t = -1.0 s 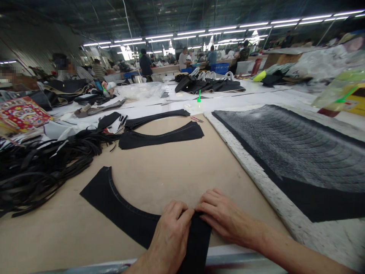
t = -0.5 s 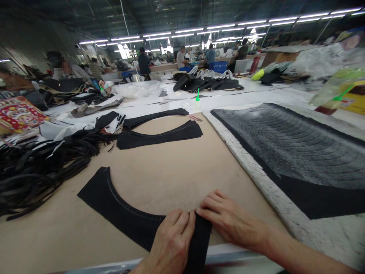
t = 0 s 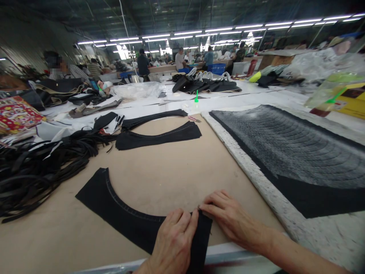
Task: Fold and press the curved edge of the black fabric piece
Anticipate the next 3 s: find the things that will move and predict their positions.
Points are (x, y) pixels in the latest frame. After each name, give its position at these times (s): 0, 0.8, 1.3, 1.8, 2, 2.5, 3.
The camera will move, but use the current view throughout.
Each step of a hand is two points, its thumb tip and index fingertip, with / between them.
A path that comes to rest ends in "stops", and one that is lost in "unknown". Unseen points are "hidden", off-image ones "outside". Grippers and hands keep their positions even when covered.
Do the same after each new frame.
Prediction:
curved black fabric piece: (141, 230) (134, 229) (117, 220) (151, 181) (159, 152) (162, 136) (155, 139)
left hand: (185, 230)/(199, 212) (164, 227)/(176, 213) (154, 217)/(161, 204) (121, 186)/(125, 181) (124, 156)/(128, 153) (146, 140)/(151, 134) (174, 153)/(179, 150)
right hand: (214, 212)/(200, 212) (205, 222)/(184, 215) unknown

